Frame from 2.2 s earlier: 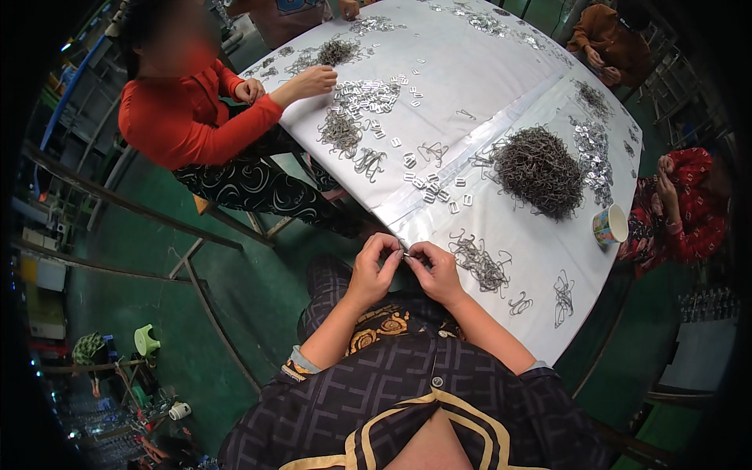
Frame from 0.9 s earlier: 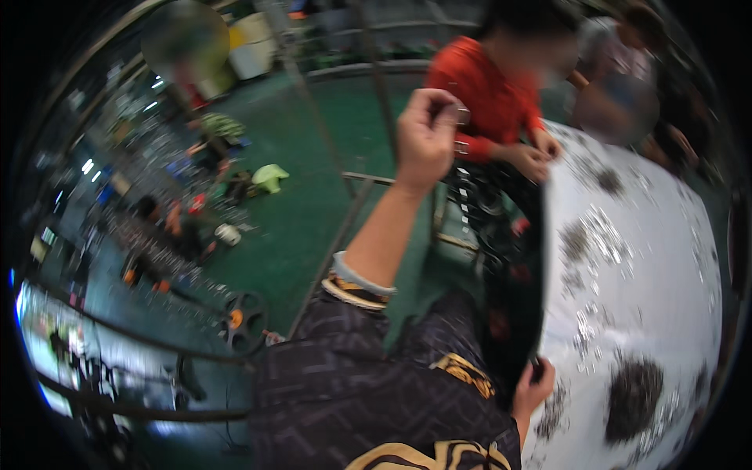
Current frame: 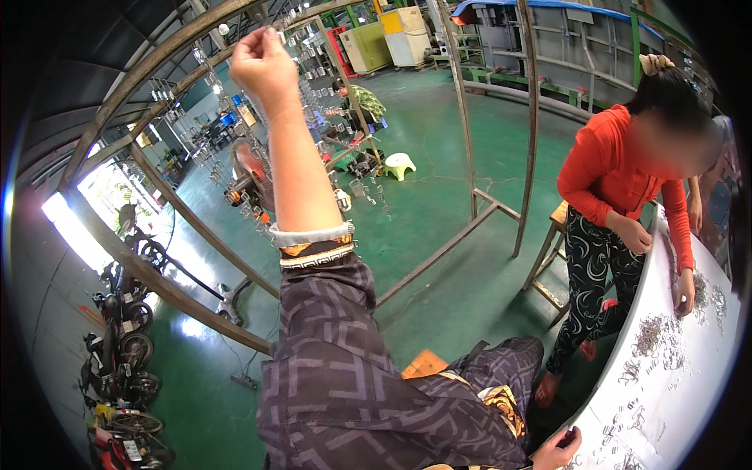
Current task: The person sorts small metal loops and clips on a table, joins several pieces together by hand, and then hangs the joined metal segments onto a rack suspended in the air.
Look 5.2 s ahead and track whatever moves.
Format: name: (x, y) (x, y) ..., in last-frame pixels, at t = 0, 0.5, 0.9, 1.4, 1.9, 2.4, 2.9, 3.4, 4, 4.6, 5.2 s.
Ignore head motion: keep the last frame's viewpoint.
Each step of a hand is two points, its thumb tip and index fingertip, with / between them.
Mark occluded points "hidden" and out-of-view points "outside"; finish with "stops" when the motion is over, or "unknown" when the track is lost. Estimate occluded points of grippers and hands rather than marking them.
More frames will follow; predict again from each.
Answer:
chain of metal buckles and wire hooks: (323, 135) (303, 232) hidden hidden hidden (242, 203) (239, 202) (241, 201) (243, 210) stops
left hand: (270, 30)/(266, 31) (187, 73)/(172, 93) (168, 80)/(152, 104) (140, 74)/(136, 90) (144, 77)/(130, 96) (144, 84)/(132, 97) (138, 90)/(129, 99) (154, 101)/(133, 117) (195, 203)/(187, 209) (285, 263)/(282, 264) (287, 278)/(283, 274)

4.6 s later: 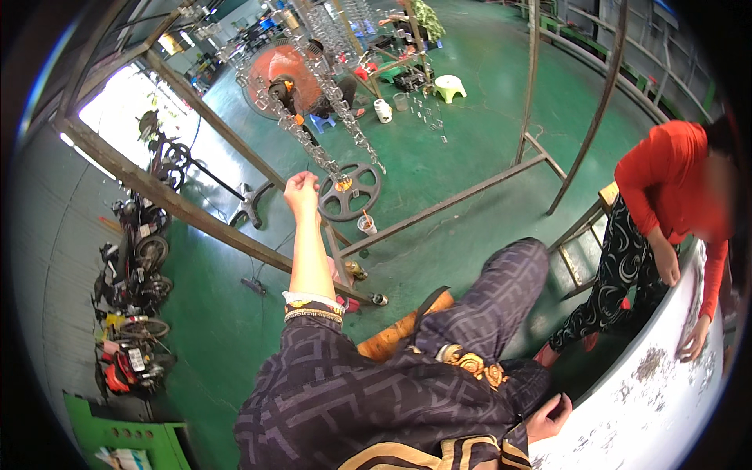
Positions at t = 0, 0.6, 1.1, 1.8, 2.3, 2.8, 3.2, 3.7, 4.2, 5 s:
chain of metal buckles and wire hooks: (276, 108) (276, 108) (281, 123) (278, 128) (294, 122) (282, 133) (274, 130) (274, 130) (282, 123) (290, 123)
metal buckle with wire hook: hidden hidden hidden hidden hidden (343, 196) (346, 203) (349, 207) (357, 184) (364, 187)
left hand: (310, 172)/(307, 172) (310, 188)/(306, 183) (338, 179)/(336, 177) (338, 183)/(334, 180) (337, 184)/(334, 182) (338, 195)/(335, 192) (340, 199)/(340, 195) (345, 201)/(344, 195) (336, 176)/(332, 172) (351, 178)/(350, 176)
right hand: (557, 398)/(562, 397) (431, 232)/(429, 218) (362, 198)/(364, 177) (352, 183)/(355, 181) (359, 180)/(362, 179) (353, 187)/(356, 183) (345, 197)/(347, 203) (348, 201)/(349, 203) (359, 180)/(361, 180) (365, 183)/(368, 183)

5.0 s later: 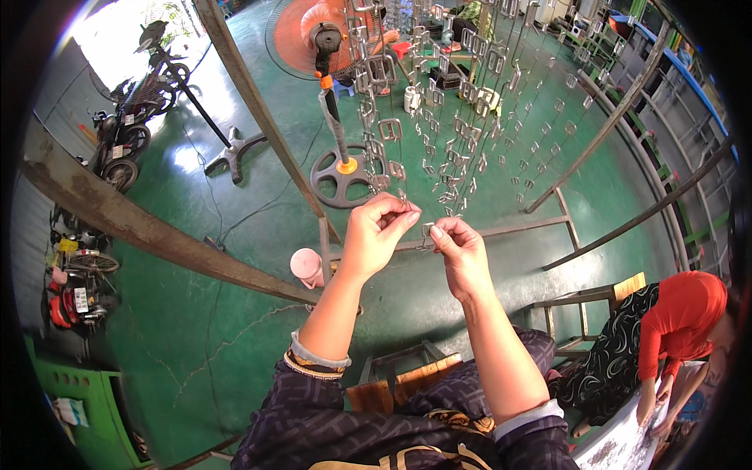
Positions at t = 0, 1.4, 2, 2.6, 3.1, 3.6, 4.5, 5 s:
chain of metal buckles and wire hooks: (388, 117) (381, 129) (364, 131) (356, 125) stops
metal buckle with wire hook: (428, 234) (416, 242) (408, 252) hidden hidden hidden hidden hidden
left hand: (415, 216)/(413, 211) (403, 240)/(403, 234) (402, 246)/(402, 237) (348, 250)/(339, 240) (524, 366)/(527, 360) (532, 410)/(535, 408) (568, 467)/(570, 465) outside
right hand: (431, 230)/(433, 229) (421, 243)/(423, 240) (412, 257)/(416, 251) (532, 330)/(534, 325) (551, 443)/(551, 444) (532, 459)/(536, 460) outside outside

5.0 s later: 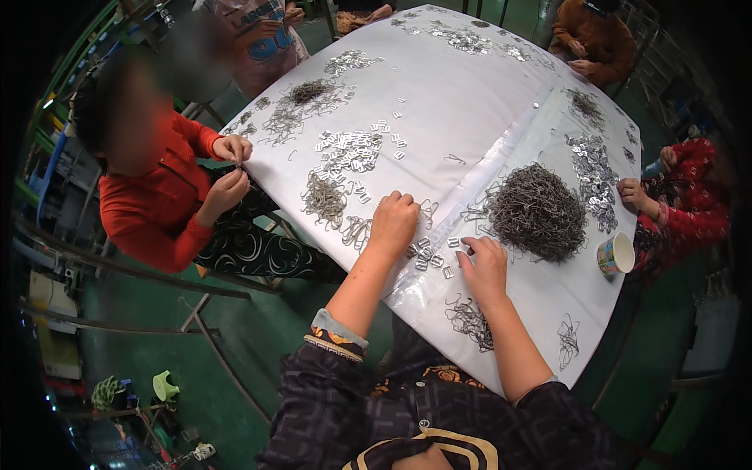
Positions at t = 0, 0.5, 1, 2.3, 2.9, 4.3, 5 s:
metal buckle with wire hook: (454, 243) (457, 239) (386, 275) outside outside outside outside
left hand: (411, 217)/(413, 215) (413, 220)/(413, 220) (380, 271)/(379, 266) outside outside stops
right hand: (461, 257)/(464, 245) (454, 242)/(456, 234) (397, 276)/(396, 253) (371, 261)/(361, 250) stops

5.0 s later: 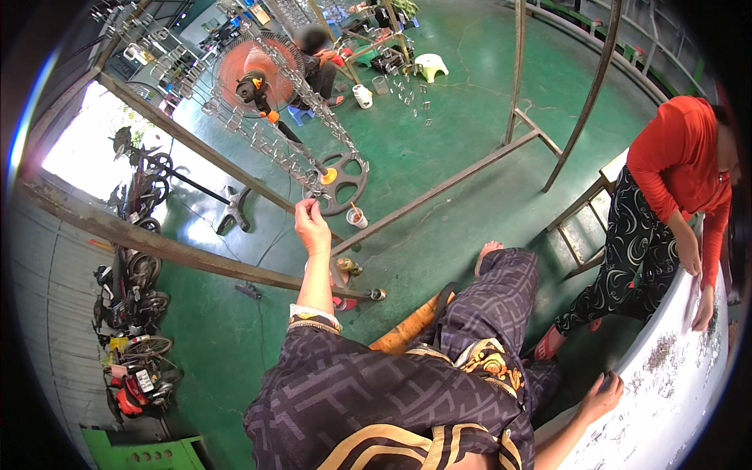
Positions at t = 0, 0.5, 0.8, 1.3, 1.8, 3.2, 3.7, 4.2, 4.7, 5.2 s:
metal buckle with wire hook: (315, 201) (313, 193) (313, 196) (316, 201) (322, 198) (342, 203) (331, 205) hidden hidden hidden
left hand: (314, 203)/(311, 201) (313, 196)/(310, 196) (310, 199)/(308, 198) (312, 202)/(308, 200) (317, 197)/(315, 195) (337, 198)/(336, 195) (330, 201)/(329, 199) (331, 211)/(324, 207) (380, 240)/(364, 229) (521, 296)/(532, 276)
right hand: (604, 377)/(612, 373) (604, 376)/(612, 373) (604, 377)/(613, 373) (605, 377)/(612, 374) (604, 377)/(613, 374) (605, 376)/(613, 373) (604, 377)/(612, 373) (605, 375)/(613, 373) (601, 380)/(610, 377) (573, 389)/(587, 387)

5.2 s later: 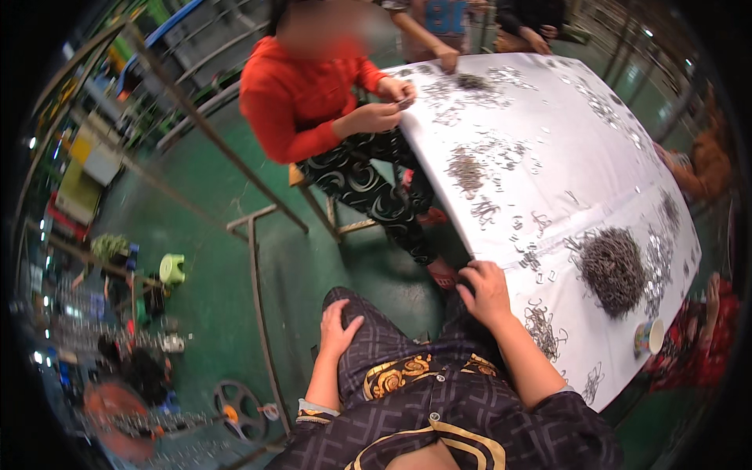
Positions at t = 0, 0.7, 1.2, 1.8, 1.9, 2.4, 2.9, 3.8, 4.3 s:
small bunch of flat silver buckles: (528, 257) (528, 257) (528, 257) (510, 246) (507, 249) (507, 251) (511, 261) (503, 248) (503, 248)
few bent wire hooks: (541, 222) (541, 222) (541, 222) (541, 222) (541, 222) (541, 222) (539, 263) (530, 262) (538, 258)
left hand: (360, 319)/(346, 302) (407, 309)/(404, 289) (479, 266)/(474, 262) (510, 261)/(519, 252) (506, 240)/(513, 232) (517, 240)/(520, 228) (518, 257)/(526, 252) (513, 245)/(509, 243) (480, 268)/(478, 269)
right hand: (462, 288)/(464, 273) (469, 329)/(478, 308) (466, 330)/(478, 313) (468, 328)/(480, 313) (467, 329)/(479, 314) (467, 331)/(479, 317) (465, 332)/(478, 317) (506, 303)/(513, 294) (512, 262)/(517, 257)

